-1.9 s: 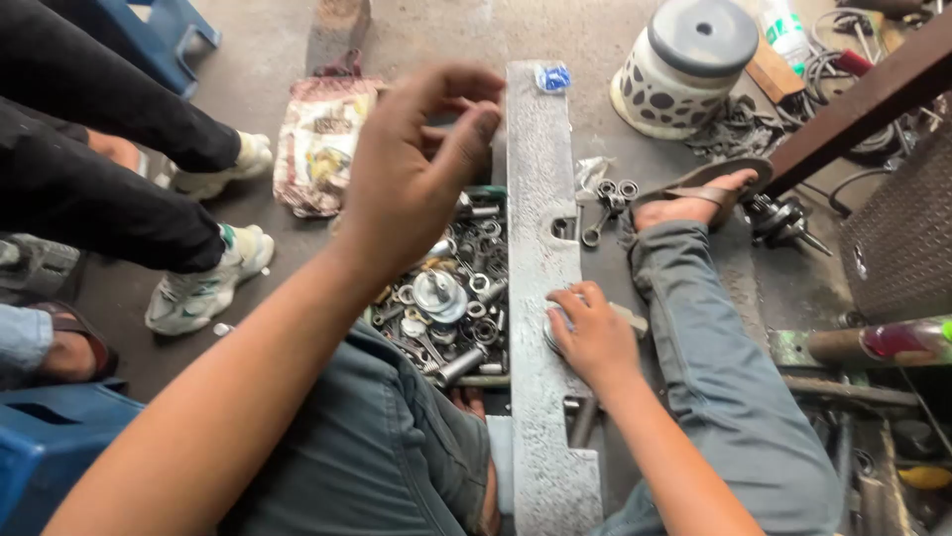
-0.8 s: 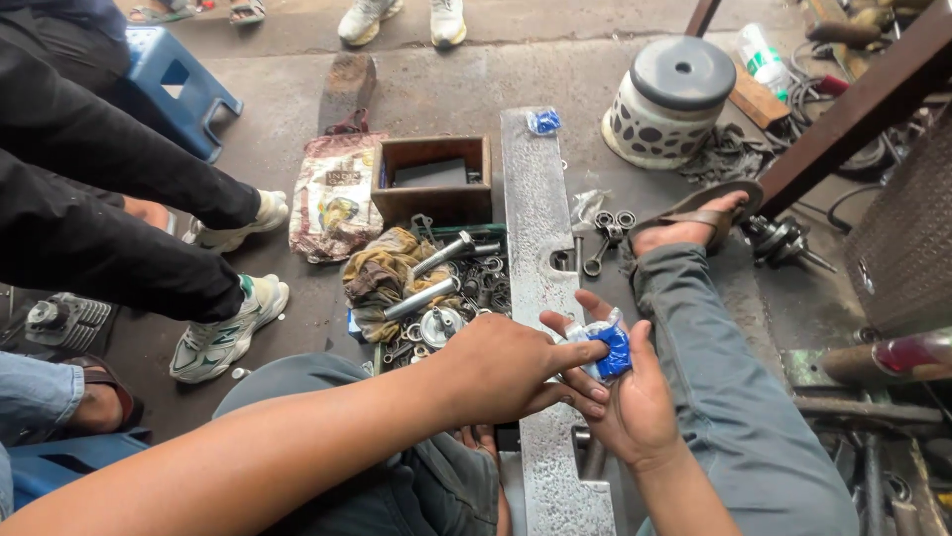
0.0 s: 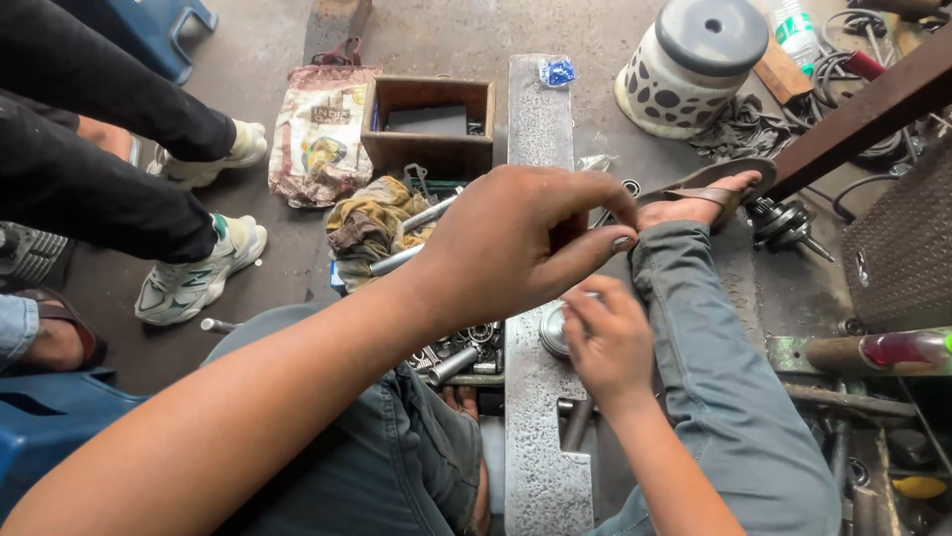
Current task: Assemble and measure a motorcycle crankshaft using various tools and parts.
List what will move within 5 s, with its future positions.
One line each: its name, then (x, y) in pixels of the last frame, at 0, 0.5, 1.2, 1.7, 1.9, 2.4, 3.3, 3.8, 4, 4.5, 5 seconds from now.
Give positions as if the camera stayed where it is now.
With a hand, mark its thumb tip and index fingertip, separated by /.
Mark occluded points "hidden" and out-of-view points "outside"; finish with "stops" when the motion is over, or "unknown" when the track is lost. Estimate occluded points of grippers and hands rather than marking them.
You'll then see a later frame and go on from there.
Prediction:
blue plastic bearing wrapper: (630, 314) (633, 317) (605, 330) (593, 312) (596, 139) (568, 94) stops
steel ball bearing: hidden hidden (617, 345) (626, 306) (630, 293) (564, 316) (532, 325) stops
long steel driver tube: (397, 261) (397, 261) (397, 261) (397, 261) (397, 261) (397, 261) (405, 127) (547, 280) (532, 285) (531, 291) (528, 295)
large long-handled hammer: (577, 421) (577, 421) (577, 421) (577, 421) (577, 421) (577, 421) (602, 362) (643, 401) (666, 379) (610, 367) (588, 339)
left hand: (625, 246)/(628, 219) (602, 329)/(568, 314) (596, 345)/(616, 313) (614, 305)/(612, 306) (585, 194)/(553, 137) (438, 193)/(431, 184) (426, 188)/(414, 177) (603, 318)/(579, 315) (586, 323)/(566, 317) (582, 332)/(584, 321) (583, 339)/(585, 328)
right hand: (561, 311)/(559, 302) (682, 302)/(613, 271) (617, 321)/(588, 331) (623, 311)/(595, 294) (642, 296)/(628, 288) (566, 339)/(557, 307) (594, 353)/(613, 354) (639, 399)/(641, 389) (668, 406)/(678, 389) (616, 394)/(629, 370) (596, 358)/(629, 323)

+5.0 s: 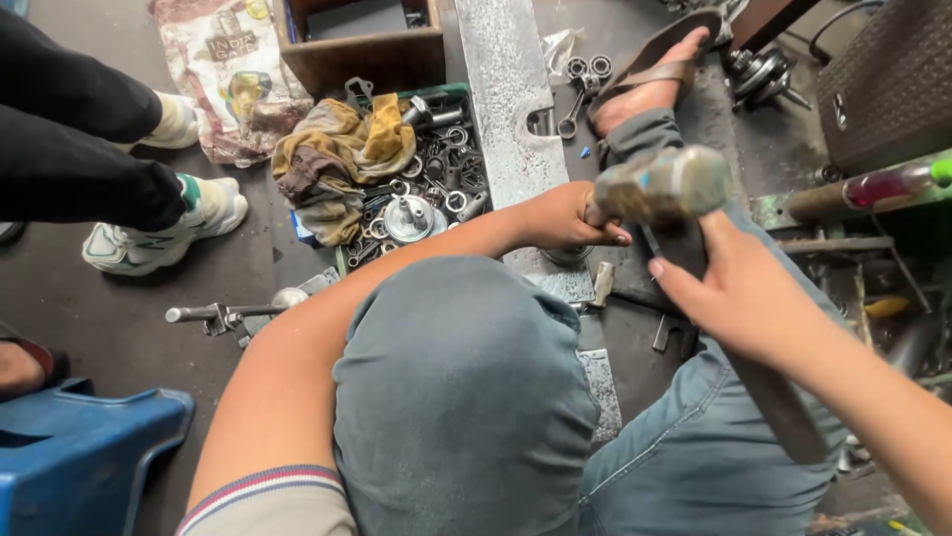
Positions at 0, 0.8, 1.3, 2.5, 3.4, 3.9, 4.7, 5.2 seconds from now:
long steel driver tube: (598, 210) (593, 218) (584, 210) (592, 173) (530, 212) (467, 190) (371, 156) (371, 156)
large long-handled hammer: (687, 253) (713, 310) (691, 267) (617, 302) (591, 288) (578, 281) stops
left hand: (627, 244)/(623, 231) (610, 254)/(601, 240) (610, 237)/(598, 230) (600, 196)/(601, 178) (551, 226)/(540, 210) (475, 167)/(463, 155) (531, 187)/(530, 181) (530, 205)/(528, 201)
right hand: (659, 265)/(687, 223) (680, 339)/(680, 310) (666, 287)/(666, 271) (594, 293)/(619, 270) (589, 274)/(579, 238) outside (605, 140)/(598, 120) (554, 216)/(564, 187)

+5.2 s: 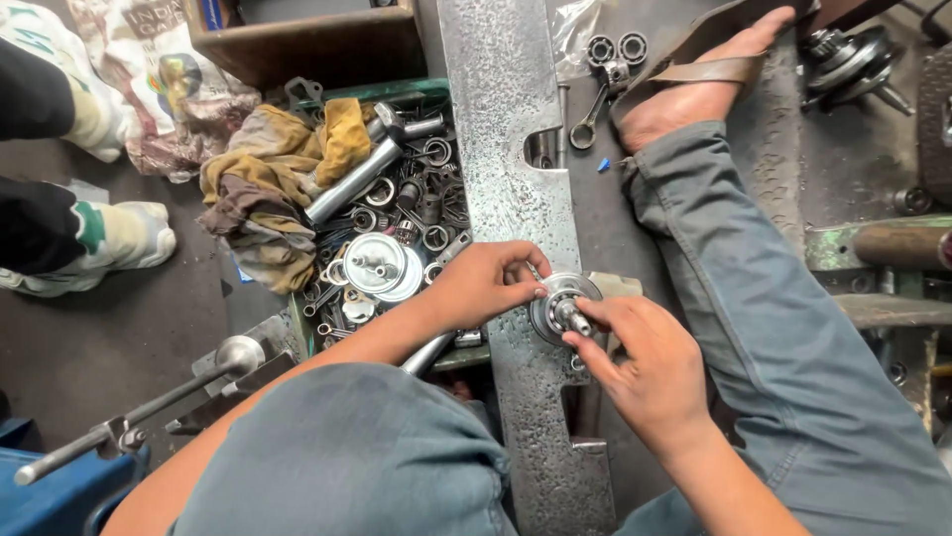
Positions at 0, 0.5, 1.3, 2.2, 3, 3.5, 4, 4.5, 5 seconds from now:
long steel driver tube: (354, 182) (354, 182) (354, 182) (383, 119) (611, 328) (575, 341) (564, 343) (567, 344) (559, 353)
short dark-handled hammer: hidden hidden hidden (631, 320) outside (778, 423) (791, 475) (804, 524) (640, 428)
small timing gear: (574, 316) (571, 320) (564, 321) (570, 280) stops
left hand: (542, 293)/(541, 281) (557, 326)/(540, 287) (558, 326)/(539, 286) (373, 149)/(366, 146) (642, 369)/(607, 342) (606, 367)/(591, 344) (598, 365)/(582, 344) (596, 364)/(584, 344) (599, 368)/(597, 338)
right hand: (569, 340)/(586, 306) (576, 343)/(582, 296) (582, 339)/(572, 300) (629, 344)/(642, 315) (871, 481)/(844, 452) (775, 447)/(766, 432) (719, 487)/(726, 425) (733, 530)/(717, 469) (656, 437)/(686, 389)

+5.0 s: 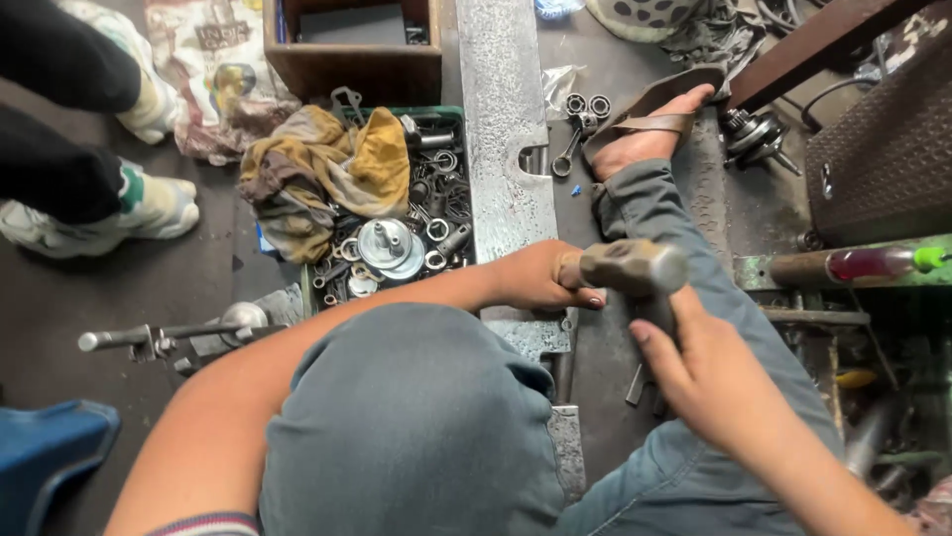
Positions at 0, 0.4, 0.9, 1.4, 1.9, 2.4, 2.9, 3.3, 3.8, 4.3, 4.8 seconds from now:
steel ball bearing: (564, 267) (564, 267) (561, 277) (664, 275) (685, 284) (657, 294) (679, 226) (683, 203) (644, 202) (628, 231) (590, 267)
crankshaft with connecting rod: (557, 280) (557, 280) (558, 283) (636, 278) (653, 291) (629, 289) (638, 214) (646, 194) (610, 200) (596, 224) (567, 253)
long steel driver tube: (573, 270) (558, 167) (398, 133) (414, 144) stops
short dark-handled hammer: (643, 290) (609, 274) (625, 226) stops
small timing gear: (559, 280) (559, 280) (601, 283) (682, 289) (668, 301) (652, 313) hidden hidden hidden hidden (596, 284)
left hand: (598, 306)/(593, 287) (594, 224)/(575, 217) (434, 175)/(420, 145) (529, 255)/(540, 222) (644, 327)/(583, 325) (614, 330)/(652, 269) (602, 200)/(614, 165) (597, 169)/(621, 132) (575, 184)/(585, 155) (554, 203)/(573, 174) (574, 250)/(598, 212)
right hand: (651, 325)/(670, 295) (617, 307)/(634, 277) (558, 276)/(580, 241) (677, 254)/(664, 208) (705, 247)/(642, 245) (713, 350)/(683, 219) (750, 234)/(701, 195) (697, 201)/(634, 166) (721, 225)/(681, 209) (679, 320)/(620, 314) (606, 329)/(614, 277)

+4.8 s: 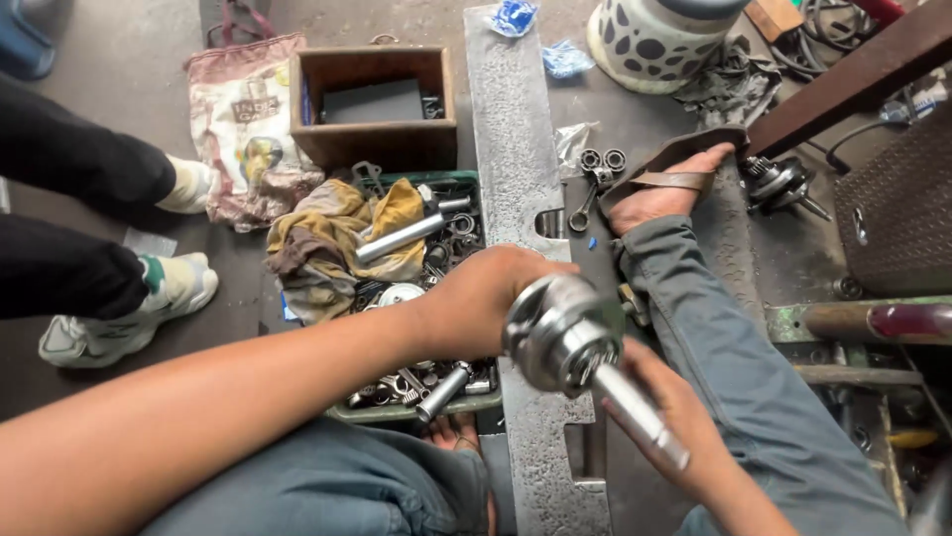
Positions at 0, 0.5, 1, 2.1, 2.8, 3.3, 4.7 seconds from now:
steel ball bearing: (582, 354) (569, 406) (573, 358) hidden (524, 276) hidden (520, 287)
crankshaft with connecting rod: (561, 335) (561, 378) (559, 341) hidden (507, 276) (503, 291) (506, 286)
small timing gear: (593, 363) (571, 425) hidden hidden hidden hidden (531, 291)
flat steel ruler: hidden hidden hidden hidden (490, 206) (465, 203) (516, 257)
left hand: (559, 346)/(581, 309) (570, 389)/(594, 351) (552, 348)/(581, 306) (367, 218)/(355, 220) (507, 279)/(481, 270) (517, 334)/(480, 270) (522, 312)/(482, 281)
right hand: (605, 413)/(610, 356) (551, 450)/(634, 336) (548, 385)/(604, 320) outside (536, 230)/(528, 211) (490, 216)/(486, 209) (513, 253)/(506, 243)

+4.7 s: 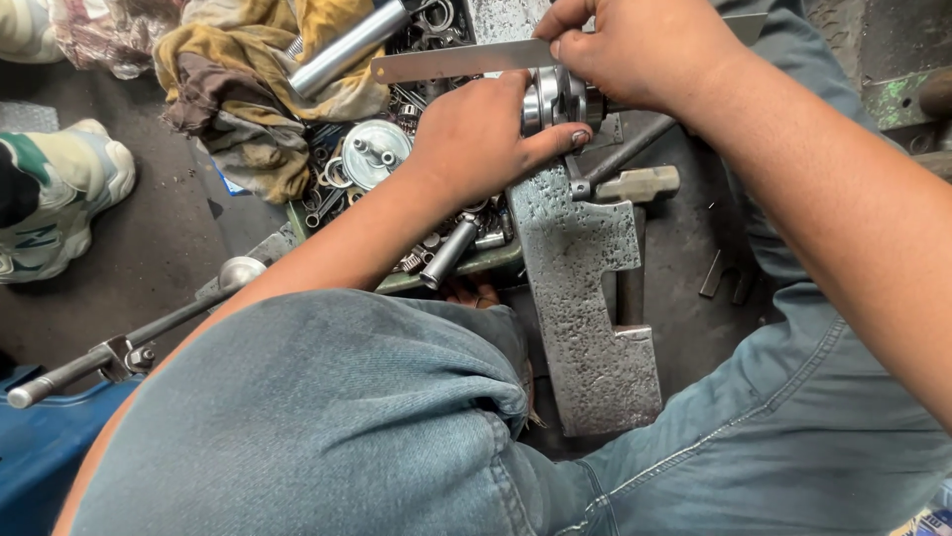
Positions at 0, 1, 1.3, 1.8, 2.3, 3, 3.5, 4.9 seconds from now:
steel ball bearing: (577, 100) (594, 152) (597, 151) (599, 150) (586, 108) (598, 129) hidden (594, 142)
crankshaft with connecting rod: (556, 100) (570, 152) (573, 150) (571, 150) (555, 108) (567, 125) (553, 140) (567, 140)
short dark-handled hammer: (637, 146) (637, 146) (637, 146) (637, 146) (637, 146) (737, 165) (591, 159) (663, 119)
flat steel ruler: (565, 51) (577, 93) (578, 97) (579, 95) (573, 66) (559, 7) stops
left hand: (584, 138)/(518, 95) (580, 210)/(523, 131) (580, 206)/(519, 140) (581, 202)/(526, 129) (575, 162)/(513, 100) (559, 172)/(520, 105) (550, 199)/(519, 119) (541, 202)/(514, 117)
right hand: (565, 44)/(551, 28) (572, 90)/(559, 78) stops

